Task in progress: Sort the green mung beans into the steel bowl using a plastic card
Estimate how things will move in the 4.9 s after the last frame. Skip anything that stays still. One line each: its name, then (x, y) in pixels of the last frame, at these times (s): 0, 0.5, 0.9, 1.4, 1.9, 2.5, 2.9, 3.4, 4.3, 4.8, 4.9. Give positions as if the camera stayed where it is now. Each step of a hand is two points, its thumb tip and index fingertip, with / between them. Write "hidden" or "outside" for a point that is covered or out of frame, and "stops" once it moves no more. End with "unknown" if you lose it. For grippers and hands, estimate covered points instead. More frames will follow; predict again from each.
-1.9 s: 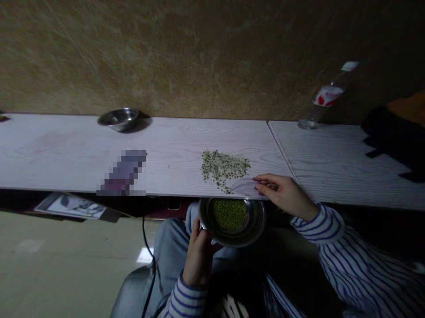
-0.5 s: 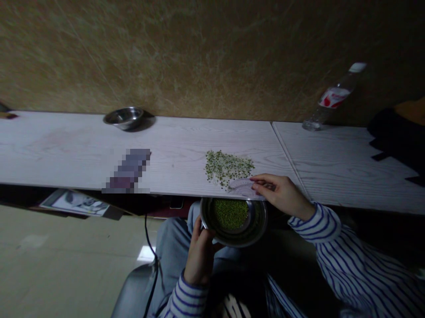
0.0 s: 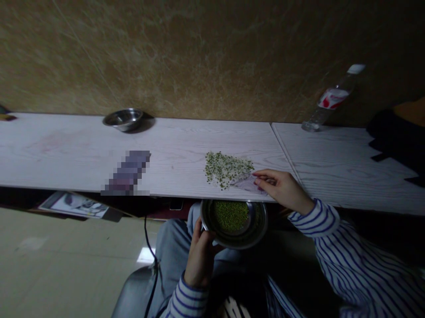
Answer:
large steel bowl of mung beans: (234, 221) (234, 221) (234, 220) (234, 222) (232, 222) (229, 220) (226, 218) stops
clear semicircular plastic card: (245, 182) (243, 183) (245, 188) (240, 190) (242, 183) (249, 176) (250, 172) (245, 183) (231, 168) (237, 161) (236, 163)
left hand: (214, 227)/(208, 208) (214, 228)/(207, 209) (214, 228)/(207, 209) (214, 229)/(208, 209) (211, 226)/(206, 212) (206, 222)/(201, 208) (204, 217)/(198, 206) stops
right hand: (256, 180)/(250, 176) (253, 181)/(248, 176) (255, 185)/(250, 181) (251, 186)/(246, 182) (253, 181)/(249, 177) (253, 176)/(255, 172) (254, 173)/(258, 169) (252, 181)/(253, 178) (243, 165)/(237, 163) (248, 159)/(244, 157) (246, 160)/(241, 158)

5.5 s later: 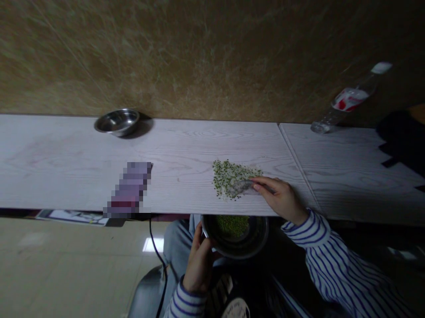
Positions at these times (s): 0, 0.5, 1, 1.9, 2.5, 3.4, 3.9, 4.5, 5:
clear semicircular plastic card: (242, 185) (245, 190) (252, 191) (249, 198) (249, 198) (248, 196) (248, 197) (244, 195) (246, 201)
right hand: (255, 184)/(248, 180) (257, 188)/(250, 183) (264, 190)/(258, 185) (262, 195)/(255, 191) (261, 197)/(255, 191) (261, 195)/(254, 189) (259, 196)/(254, 190) (254, 193)/(248, 187) (258, 199)/(252, 193)

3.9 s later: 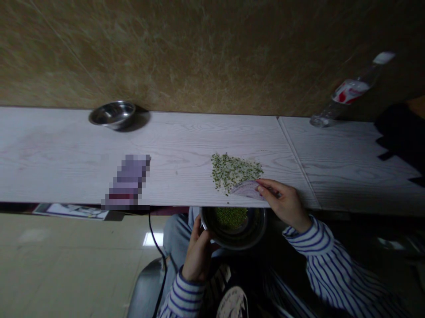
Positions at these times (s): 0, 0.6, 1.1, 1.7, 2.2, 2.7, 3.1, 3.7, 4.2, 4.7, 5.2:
large steel bowl of mung beans: (233, 225) (233, 225) (232, 225) (232, 225) (228, 225) (225, 225) (219, 227) (226, 228) (226, 228) (227, 227) (223, 227)
clear semicircular plastic card: (246, 189) (243, 188) (245, 193) (239, 193) (238, 196) (236, 185) (233, 182) (219, 184) (231, 174) (238, 149) (213, 144)
left hand: (215, 229)/(208, 210) (215, 229)/(209, 212) (214, 229)/(207, 211) (213, 230)/(206, 210) (210, 230)/(203, 211) (207, 229)/(201, 212) (204, 234)/(195, 216) (207, 235)/(197, 216) (207, 232)/(198, 214) (208, 230)/(197, 213) (204, 232)/(195, 215)
right hand: (258, 188)/(252, 183) (253, 185)/(247, 180) (257, 191)/(251, 186) (251, 191)/(245, 185) (249, 194)/(243, 189) (246, 185)/(240, 179) (243, 185)/(238, 177) (232, 188)/(225, 179) (243, 177)/(234, 171) (247, 150)/(243, 143) (217, 142)/(213, 138)

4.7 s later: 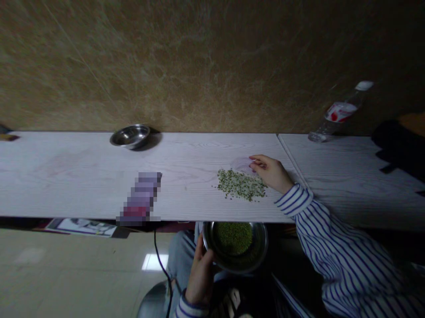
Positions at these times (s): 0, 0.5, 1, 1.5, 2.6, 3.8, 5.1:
clear semicircular plastic card: (242, 165) (219, 161) (218, 178) (224, 188) (238, 190) (230, 195) (237, 201)
right hand: (251, 166)/(247, 159) (223, 159)/(219, 155) (222, 172)/(216, 170) (228, 180)/(222, 179) (249, 191)/(243, 182) (241, 194)/(232, 189) (252, 203)/(245, 196)

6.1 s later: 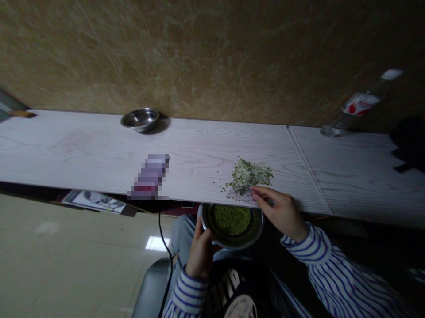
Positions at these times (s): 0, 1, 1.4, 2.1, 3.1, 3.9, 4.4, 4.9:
large steel bowl of mung beans: (232, 223) (227, 222) (224, 221) (219, 219) (217, 219) (215, 219) stops
clear semicircular plastic card: (241, 193) (236, 187) (232, 185) (222, 199) (235, 178) (224, 172) (225, 180) (222, 178)
left hand: (216, 229)/(208, 211) (212, 229)/(204, 210) (209, 229)/(202, 209) (205, 225)/(196, 206) (202, 224)/(195, 206) (200, 225)/(193, 206) stops
right hand: (256, 195)/(249, 188) (248, 190)/(242, 184) (244, 188)/(239, 182) (237, 199)/(231, 193) (244, 183)/(241, 177) (235, 174)/(230, 168) (237, 183)/(232, 176) (233, 180)/(228, 174)

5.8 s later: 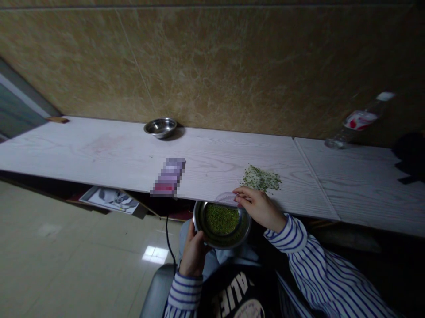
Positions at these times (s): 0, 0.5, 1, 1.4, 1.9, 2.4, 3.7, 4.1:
large steel bowl of mung beans: (222, 223) (236, 231) (249, 238) (255, 233) (260, 233) (264, 233) (260, 231) (260, 231)
clear semicircular plastic card: (226, 199) (277, 191) (263, 200) (258, 185) (270, 184) (276, 190) (261, 194) (260, 203)
right hand: (237, 198)/(231, 194) (289, 194)/(285, 187) (275, 197)/(267, 193) (270, 184)/(262, 180) (283, 182)/(276, 178) (287, 189)/(280, 185) (274, 194)/(266, 189) (273, 201)/(265, 196)

